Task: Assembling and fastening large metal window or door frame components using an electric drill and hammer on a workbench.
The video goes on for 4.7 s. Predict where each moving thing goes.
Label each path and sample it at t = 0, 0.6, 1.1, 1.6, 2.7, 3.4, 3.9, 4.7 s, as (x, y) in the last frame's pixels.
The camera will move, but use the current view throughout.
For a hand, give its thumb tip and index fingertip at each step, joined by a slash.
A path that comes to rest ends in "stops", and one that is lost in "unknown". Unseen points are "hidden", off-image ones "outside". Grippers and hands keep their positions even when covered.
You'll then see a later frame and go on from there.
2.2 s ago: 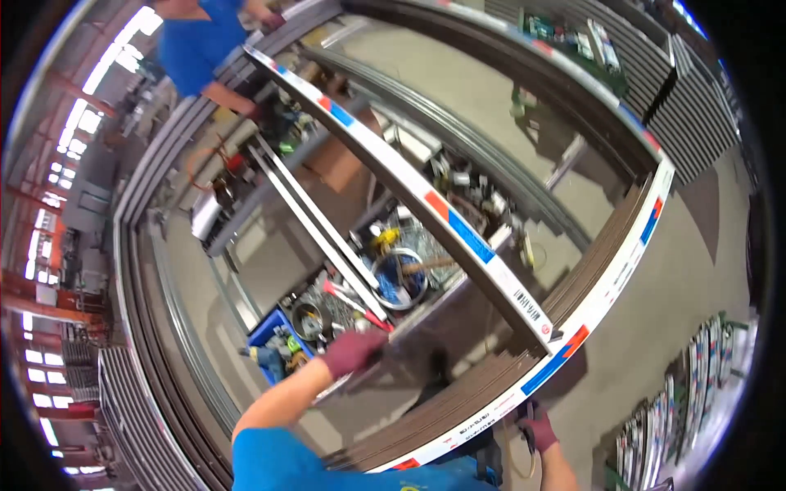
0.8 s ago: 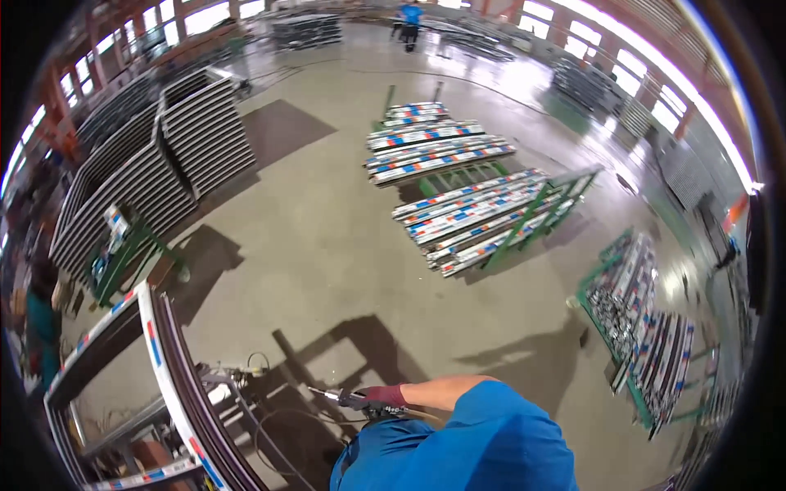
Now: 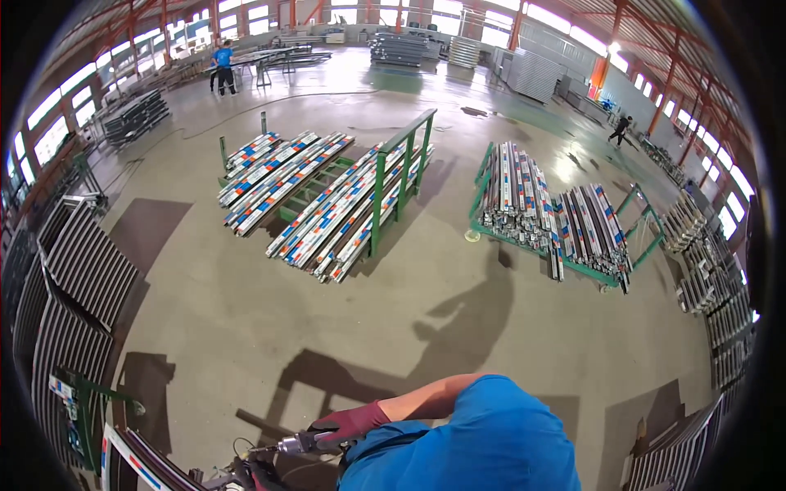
silver and black power drill: (307, 442) (296, 465) (299, 462) (309, 457) outside outside outside outside
left hand: (260, 464)/(237, 454) (237, 476)/(223, 467) (244, 472)/(229, 466) (263, 474)/(253, 465) outside stops
right hand: (320, 447)/(311, 442) (314, 466)/(307, 460) (317, 461)/(311, 454) (321, 456)/(306, 452) outside/(268, 486) outside/(267, 489) outside/(266, 487) outside

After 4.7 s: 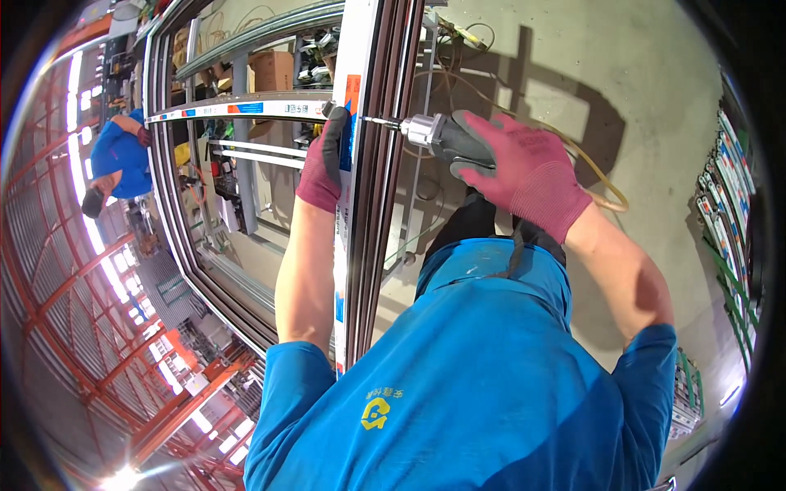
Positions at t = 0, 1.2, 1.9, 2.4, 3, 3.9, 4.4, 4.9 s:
silver and black power drill: (442, 135) (473, 182) (483, 169) (477, 137) (470, 125) (452, 122) (447, 120) (473, 177)
left hand: (335, 111)/(354, 116) (344, 155)/(335, 128) (393, 131)/(395, 111) (406, 114)/(407, 98) (345, 165)/(319, 151) (383, 187)/(354, 164) (376, 185)/(349, 162) (383, 170)/(393, 172)
right hand: (469, 171)/(469, 114) (503, 223)/(504, 170) (509, 216)/(516, 160) (502, 175)/(512, 121) (501, 160)/(500, 107) (477, 151)/(479, 104) (478, 151)/(482, 100) (468, 179)/(469, 157)

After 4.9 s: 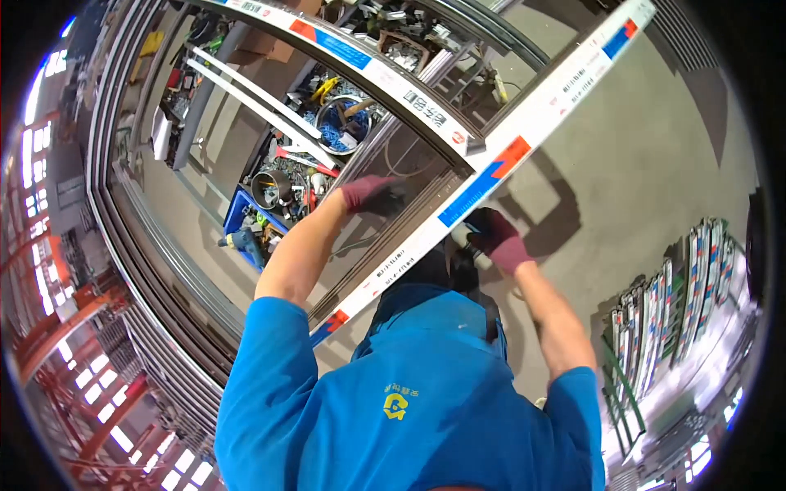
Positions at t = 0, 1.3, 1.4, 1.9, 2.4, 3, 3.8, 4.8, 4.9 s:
short silver aluminum strip: hidden (595, 51) (558, 22) (522, 13) (459, 83) (425, 58) stops
left hand: (392, 187)/(397, 191) (337, 207)/(326, 190) (369, 263)/(355, 236) (370, 279)/(348, 265) (361, 288)/(343, 268) (356, 290)/(346, 277) (348, 292)/(341, 289) outside outside/(333, 2)
right hand: (467, 237)/(473, 215) (537, 135)/(535, 108) (486, 62)/(483, 47) (359, 33)/(362, 38) (382, 88)/(384, 76) outside outside (422, 34)/(401, 41) (397, 27)/(378, 25)

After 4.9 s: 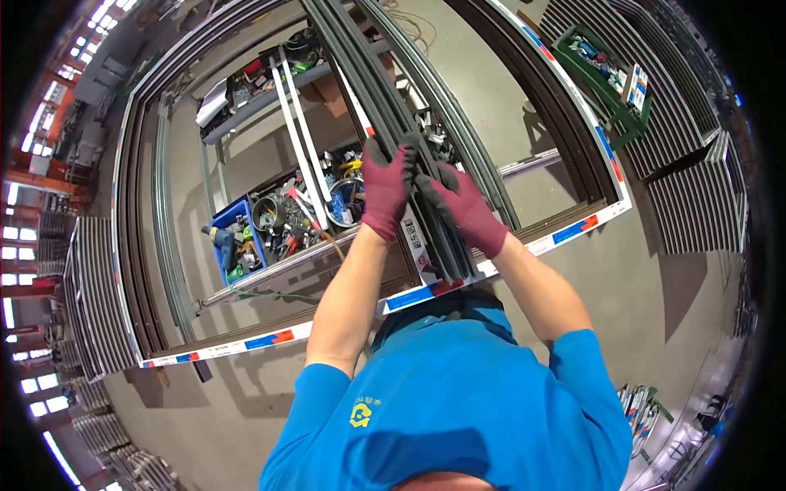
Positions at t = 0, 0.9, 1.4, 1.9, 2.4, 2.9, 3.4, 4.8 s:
long gray profile strip: (405, 133) (396, 146) (394, 139) (379, 105) stops
long gray profile strip: (387, 125) (355, 127) (353, 124) (352, 116) (314, 115) (511, 43) (562, 89) (543, 77)
left hand: (408, 141)/(399, 136) (384, 138)/(339, 138) (396, 136)/(344, 143) (396, 145)/(356, 147) (333, 143)/(310, 146) (509, 90)/(506, 96) (538, 70)/(540, 87) (503, 59)/(478, 52)
right hand: (422, 182)/(414, 170) (409, 195)/(408, 188) (405, 202)/(410, 185) (435, 78)/(432, 88) (472, 141)/(464, 137) (511, 186)/(499, 182) (614, 160)/(615, 149) (590, 192)/(583, 161)

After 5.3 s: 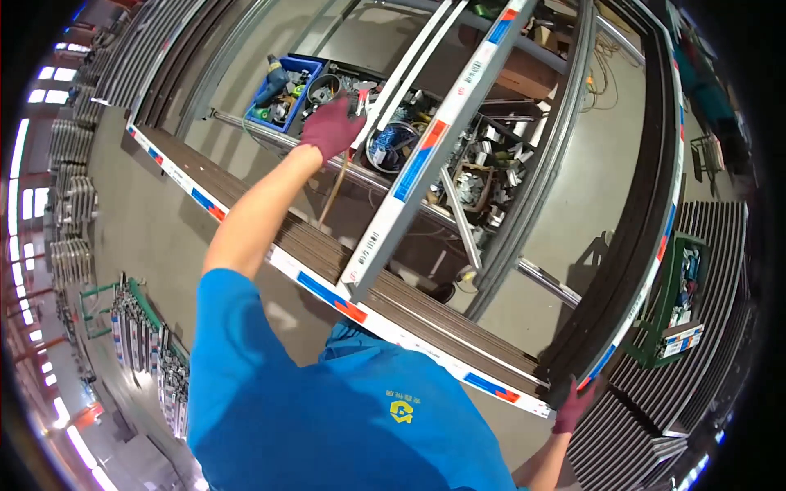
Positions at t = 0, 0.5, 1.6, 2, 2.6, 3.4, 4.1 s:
wooden-handled hammer: hidden (425, 184) (566, 205) (439, 274) (225, 329) (171, 318) (171, 324)
small aluminum profile block: hidden hidden (318, 346) (323, 387) (228, 394) hidden hidden
left hand: (364, 118)/(350, 111) (390, 157)/(390, 156) (304, 333)/(304, 329) (314, 381)/(320, 368) (220, 390)/(225, 384) (236, 386)/(249, 392) (163, 358)/(171, 365)
right hand: (573, 380)/(598, 370) (459, 236)/(469, 220) (554, 255)/(555, 247) (418, 333)/(424, 312) (229, 351)/(231, 347) (170, 316)/(168, 314) (168, 321)/(170, 322)

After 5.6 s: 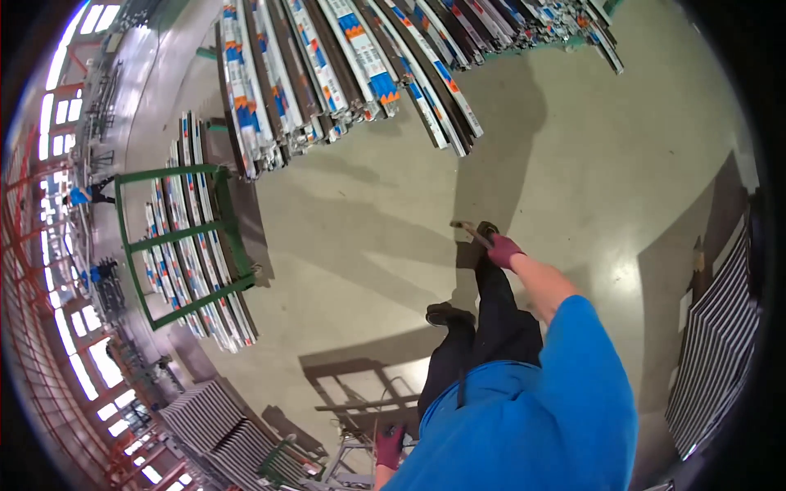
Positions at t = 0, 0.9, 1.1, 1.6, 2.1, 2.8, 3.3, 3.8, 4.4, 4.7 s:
wooden-handled hammer: (478, 237) (313, 336) (260, 374) (244, 429) (241, 443) (278, 486) outside outside outside outside
small aluminum profile block: hidden (339, 438) (326, 451) (295, 457) outside outside outside outside outside outside
left hand: (406, 427)/(394, 422) (333, 440)/(335, 429) (322, 454)/(324, 445) (294, 462)/(299, 458) outside outside outside outside outside outside
right hand: (493, 246)/(492, 238) (329, 341)/(331, 339) (265, 375)/(268, 372) (247, 430)/(248, 428) (242, 442)/(241, 440) (274, 484)/(275, 483) outside outside outside outside

